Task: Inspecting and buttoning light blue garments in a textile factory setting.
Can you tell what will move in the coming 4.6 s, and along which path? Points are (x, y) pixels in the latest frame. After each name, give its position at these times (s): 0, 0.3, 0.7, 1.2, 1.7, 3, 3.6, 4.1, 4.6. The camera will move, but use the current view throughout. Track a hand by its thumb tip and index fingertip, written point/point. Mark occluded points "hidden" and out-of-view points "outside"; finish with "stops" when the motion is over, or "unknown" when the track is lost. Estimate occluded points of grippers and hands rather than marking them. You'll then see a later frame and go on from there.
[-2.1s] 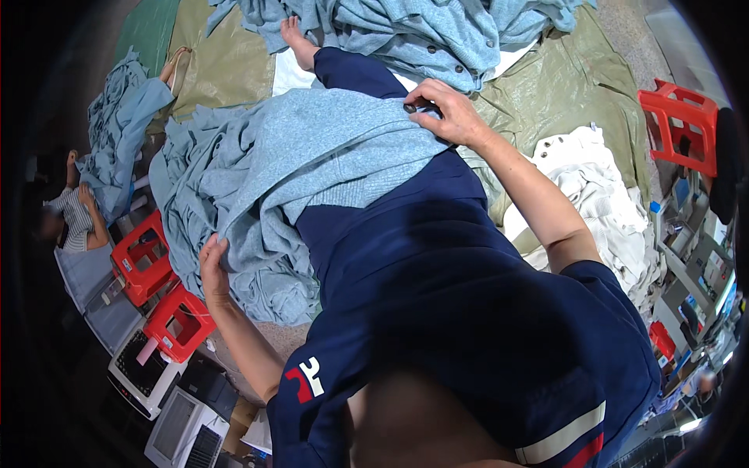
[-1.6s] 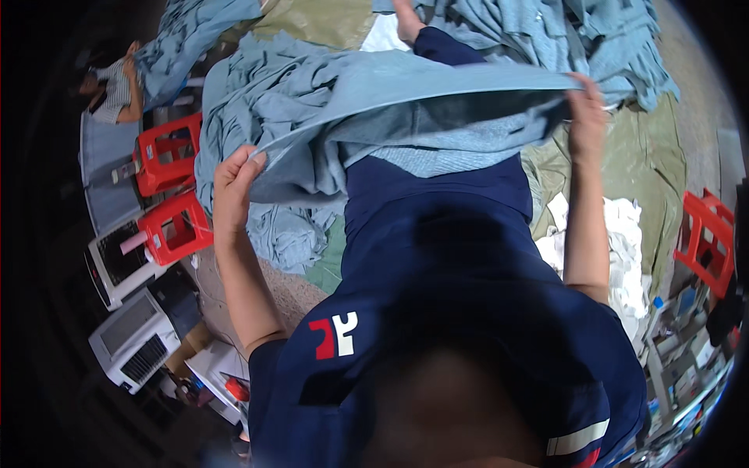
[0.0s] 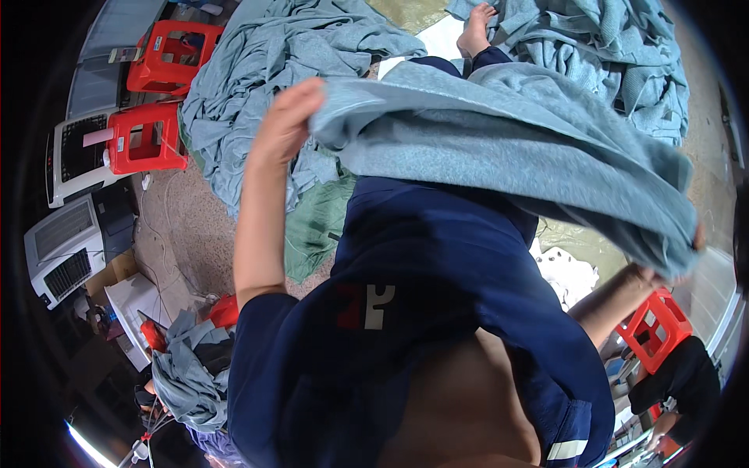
light blue buttoned cardigan: (503, 140) (439, 128) (503, 102) (502, 98) (487, 100) (496, 107) (484, 92) (476, 96) (470, 118)
small black thread snips: hidden hidden (503, 180) (470, 148) (466, 152) (516, 205) (480, 161) (486, 147) (520, 168)
left hand: (315, 95)/(328, 88) (198, 105)/(238, 38) (434, 91)/(440, 92) (444, 142)/(440, 117) (442, 134)/(436, 115) (423, 122)/(429, 120) (447, 159)/(447, 128) (441, 147)/(439, 137) (355, 130)/(358, 119)
right hand: (689, 244)/(683, 213) (664, 145)/(660, 120) (487, 134)/(484, 117) (462, 139)/(462, 124) (458, 146)/(470, 138) (498, 167)/(501, 155) (451, 150)/(458, 126) (459, 148)/(472, 137) (517, 162)/(517, 151)

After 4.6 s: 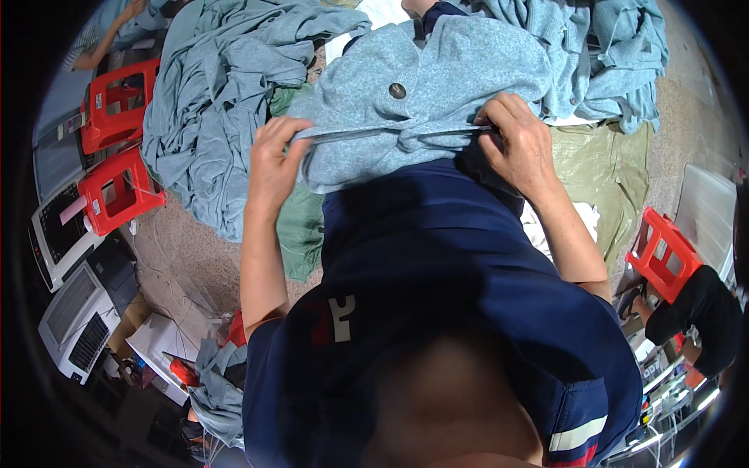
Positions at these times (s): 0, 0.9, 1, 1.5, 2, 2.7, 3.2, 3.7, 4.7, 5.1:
light blue buttoned cardigan: (427, 94) (432, 97) (426, 96) (431, 95) (431, 75) (428, 69) (430, 86) (434, 93) (409, 94) (430, 72)
small black thread snips: (494, 136) (519, 138) (522, 139) (537, 141) (445, 177) (459, 133) (486, 166) (507, 195) (463, 187) (436, 183)
left hand: (309, 137)/(308, 125) (279, 143)/(289, 131) (281, 136)/(292, 125) (267, 141)/(279, 114) (420, 133)/(414, 116) (409, 145)/(389, 134) (366, 91)/(354, 81) (373, 90)/(360, 86) (301, 111)/(304, 104) (391, 105)/(397, 92)
right hand: (489, 130)/(487, 119) (532, 125)/(537, 118) (515, 116)/(513, 107) (519, 130)/(523, 115) (436, 143)/(440, 133) (428, 131)/(435, 125) (495, 104)/(481, 84) (495, 154)/(495, 147) (493, 128)/(488, 110) (422, 146)/(423, 132)

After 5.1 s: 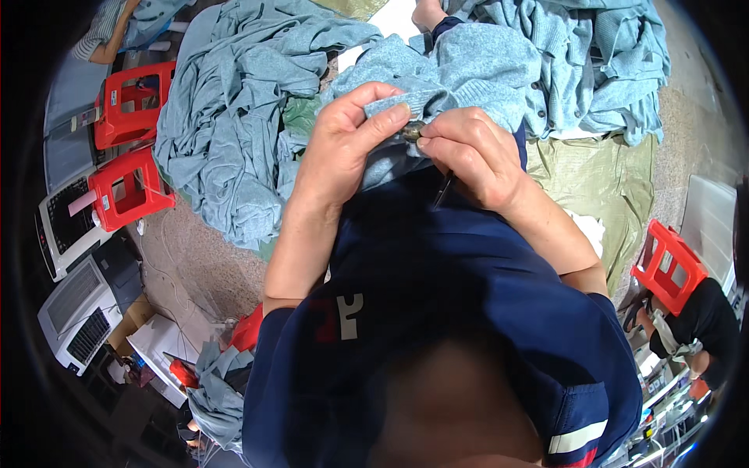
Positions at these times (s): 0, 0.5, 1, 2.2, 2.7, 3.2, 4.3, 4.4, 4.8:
light blue buttoned cardigan: (439, 82) (429, 85) (428, 83) outside outside outside hidden hidden hidden
light blue buttoned cardigan: hidden hidden hidden hidden (257, 191) (263, 180) (397, 134) (387, 136) (399, 160)
small black thread snips: (444, 187) (448, 196) (464, 150) hidden hidden hidden hidden hidden hidden
left hand: (402, 111)/(408, 100) (418, 162)/(415, 127) (425, 156)/(413, 143) (324, 124)/(324, 132) (285, 170)/(265, 177) (306, 152)/(306, 147) (554, 233)/(554, 228) (550, 233)/(551, 229) (369, 112)/(355, 72)
right hand: (431, 151)/(432, 138) (436, 162)/(437, 149) (429, 156)/(442, 138) outside (431, 3)/outside outside (438, 70)/(437, 78) (434, 106)/(437, 95) (449, 138)/(451, 132)

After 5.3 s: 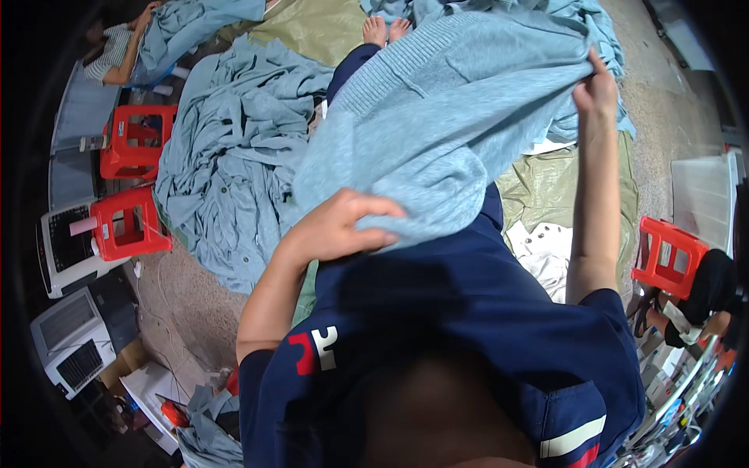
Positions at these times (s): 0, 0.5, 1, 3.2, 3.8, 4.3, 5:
light blue buttoned cardigan: (433, 123) (487, 128) (478, 112) (324, 108) (411, 145) (402, 149) (368, 138)
left hand: (386, 247)/(402, 225) (512, 259)/(517, 246) (363, 137)/(358, 129) unknown
right hand: (587, 44)/(573, 36) (679, 83)/(672, 71) (687, 111)/(679, 96) (514, 142)/(554, 114) (494, 152)/(493, 147) (511, 146)/(517, 130) (465, 106)/(467, 99)

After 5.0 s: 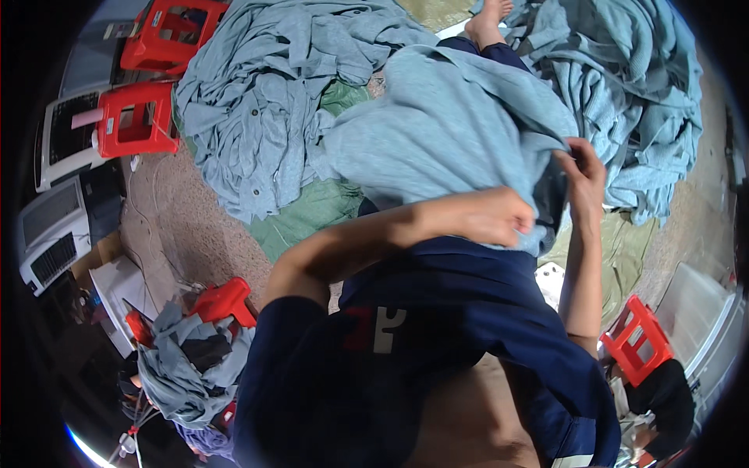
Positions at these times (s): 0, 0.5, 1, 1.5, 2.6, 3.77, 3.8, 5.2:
light blue buttoned cardigan: (451, 135) (470, 144) (454, 131) (449, 144) (463, 139) (492, 122) (492, 123) (476, 147)
small black thread snips: hidden hidden (576, 206) (537, 118) hidden (474, 148) (473, 148) (620, 150)
left hand: (510, 244)/(515, 232) (415, 69)/(409, 59) (391, 60)/(394, 59) (373, 112)/(367, 108) (342, 109)/(340, 105) (445, 152)/(439, 123) (446, 152)/(439, 123) (364, 132)/(354, 124)
right hand: (556, 153)/(560, 146) (548, 171)/(545, 162) (569, 198)/(553, 177) (513, 125)/(503, 112) (621, 103)/(618, 96) (452, 143)/(452, 126) (452, 142)/(451, 123) (595, 136)/(597, 118)

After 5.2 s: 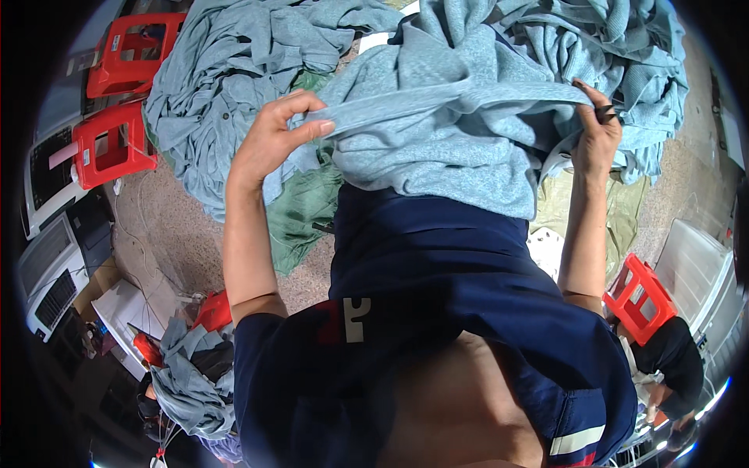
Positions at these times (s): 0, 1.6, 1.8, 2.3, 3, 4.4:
light blue buttoned cardigan: (451, 123) (473, 94) (458, 105) (428, 121) (480, 96) (458, 76)
small black thread snips: (605, 113) (471, 153) (478, 128) (584, 126) (510, 187) (482, 113)
left hand: (333, 123)/(322, 116) (425, 139)/(423, 132) (391, 106)/(387, 95) (294, 62)/(292, 52) (447, 114)/(450, 105) (437, 128)/(427, 118)
right hand: (578, 100)/(578, 82) (438, 139)/(458, 127) (466, 119)/(467, 108) (559, 123)/(555, 112) (484, 149)/(482, 138) (452, 119)/(463, 114)

